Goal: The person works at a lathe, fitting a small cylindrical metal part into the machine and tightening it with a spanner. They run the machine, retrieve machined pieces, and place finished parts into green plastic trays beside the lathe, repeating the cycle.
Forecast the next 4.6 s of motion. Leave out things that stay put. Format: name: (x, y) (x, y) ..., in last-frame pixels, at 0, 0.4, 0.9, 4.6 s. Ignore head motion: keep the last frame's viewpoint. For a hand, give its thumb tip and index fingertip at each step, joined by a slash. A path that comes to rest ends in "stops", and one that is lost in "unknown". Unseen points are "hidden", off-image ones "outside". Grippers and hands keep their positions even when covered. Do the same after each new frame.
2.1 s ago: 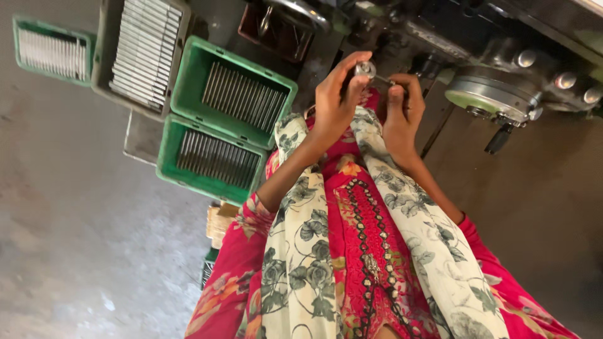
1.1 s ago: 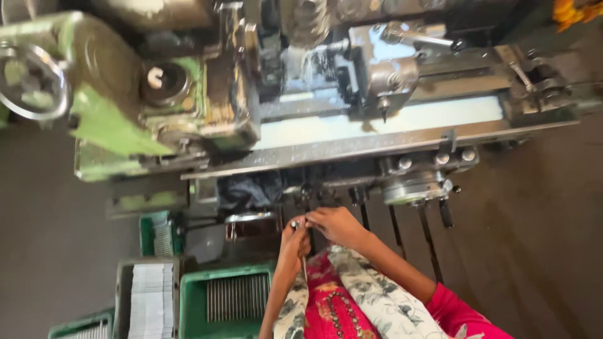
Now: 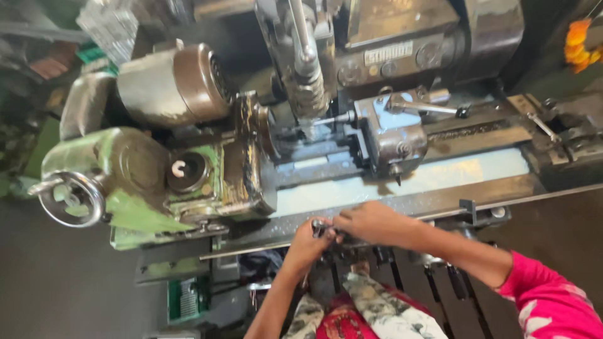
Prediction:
ring-shaped metal lathe dog with screw: (318, 227) (314, 198) (322, 166) (289, 153)
slim steel rod: (310, 259) (314, 209) (327, 195) hidden
slim steel rod: (320, 122) (320, 122) (320, 122) (298, 172)
small metal spanner key: (334, 229) (336, 202) (400, 165) hidden
left hand: (334, 230)/(330, 226) (328, 202)/(325, 215) (327, 166)/(328, 179) (301, 150)/(299, 150)
right hand: (347, 230)/(342, 221) (347, 194)/(355, 190) (399, 158)/(410, 163) (541, 246)/(566, 240)

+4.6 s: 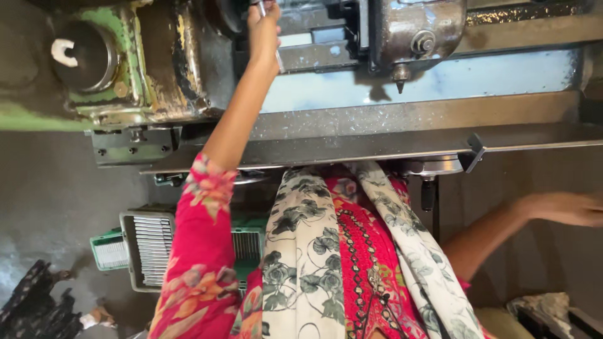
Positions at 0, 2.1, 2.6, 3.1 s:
ring-shaped metal lathe dog with screw: hidden (188, 207) (233, 213) (245, 238)
slim steel rod: (271, 40) (200, 215) (235, 213) (219, 242)
left hand: (277, 1)/outside (200, 196)/(200, 200) (249, 195)/(248, 207) (252, 223)/(239, 238)

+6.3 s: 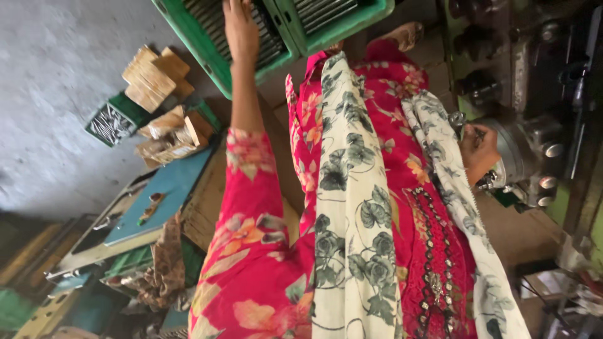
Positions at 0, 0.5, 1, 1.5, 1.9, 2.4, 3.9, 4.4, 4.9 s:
ring-shaped metal lathe dog with screw: (458, 121) (516, 34) (543, 75) (550, 95) (530, 135) outside outside outside outside
slim steel rod: hidden (498, 34) (514, 77) (508, 91) (522, 150) outside outside outside outside
left hand: outside (491, 56)/(501, 26) (534, 57)/(535, 70) (529, 69)/(524, 97) (532, 150)/(564, 127) outside outside unknown
right hand: (467, 125)/(476, 127) (528, 65)/(531, 67) (520, 100)/(536, 106) (522, 120)/(540, 128) (507, 131)/(475, 142) outside outside unknown

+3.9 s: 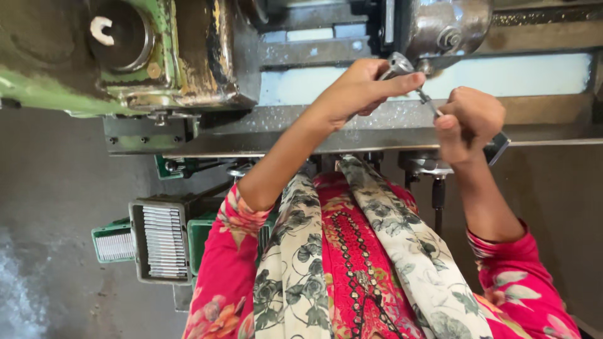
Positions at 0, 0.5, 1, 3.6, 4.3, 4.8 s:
ring-shaped metal lathe dog with screw: hidden hidden hidden (282, 27) (156, 218) (251, 174)
ring-shaped metal lathe dog with screw: (400, 65) (337, 21) outside (271, 5) hidden hidden
slim steel rod: hidden hidden outside (291, 61) (148, 214) (251, 177)
slim steel rod: (384, 77) (351, 36) (327, 8) (311, 6) hidden hidden

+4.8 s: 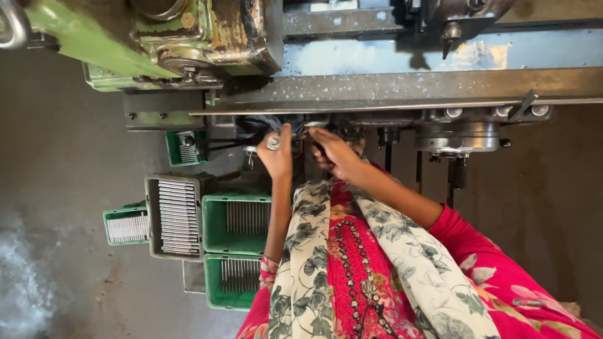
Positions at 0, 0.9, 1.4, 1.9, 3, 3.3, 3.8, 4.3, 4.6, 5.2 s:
ring-shaped metal lathe dog with screw: (273, 142) (300, 141) (364, 137) (425, 156) (398, 145) (394, 144) (361, 148) (320, 135) (320, 149) (344, 186)
slim steel rod: (273, 145) (285, 158) (258, 184) (278, 207) hidden hidden hidden hidden hidden hidden
slim steel rod: hidden hidden hidden hidden (262, 264) (259, 267) (260, 216) (319, 139) (320, 155) (343, 198)
left hand: (285, 127)/(285, 145) (312, 132)/(307, 143) (267, 179)/(258, 177) (279, 208)/(275, 192) (268, 248)/(254, 245) (272, 252)/(261, 246) (261, 212)/(263, 209) (318, 142)/(329, 135) (308, 152)/(327, 146) (346, 199)/(332, 179)
right hand: (314, 133)/(311, 139) (318, 138)/(318, 147) (373, 136)/(380, 135) (435, 157)/(440, 155) (411, 143)/(412, 141) (405, 141)/(409, 138) (371, 143)/(373, 140) (337, 134)/(340, 131) (333, 153)/(339, 146) (350, 181)/(355, 192)

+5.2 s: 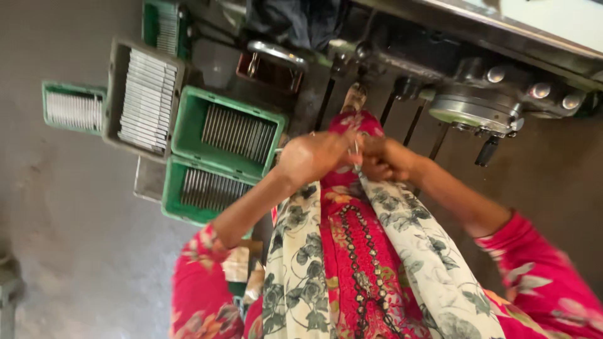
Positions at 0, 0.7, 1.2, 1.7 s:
ring-shaped metal lathe dog with screw: (357, 146) (327, 76) (334, 55) (386, 26)
slim steel rod: (356, 158) (320, 98) (324, 98) (362, 68)
left hand: (359, 159)/(351, 133) (321, 81)/(334, 82) (343, 57)/(343, 63) (405, 42)/(395, 40)
right hand: (361, 143)/(363, 156) (382, 94)/(381, 94) (360, 80)/(363, 60) (412, 59)/(416, 44)

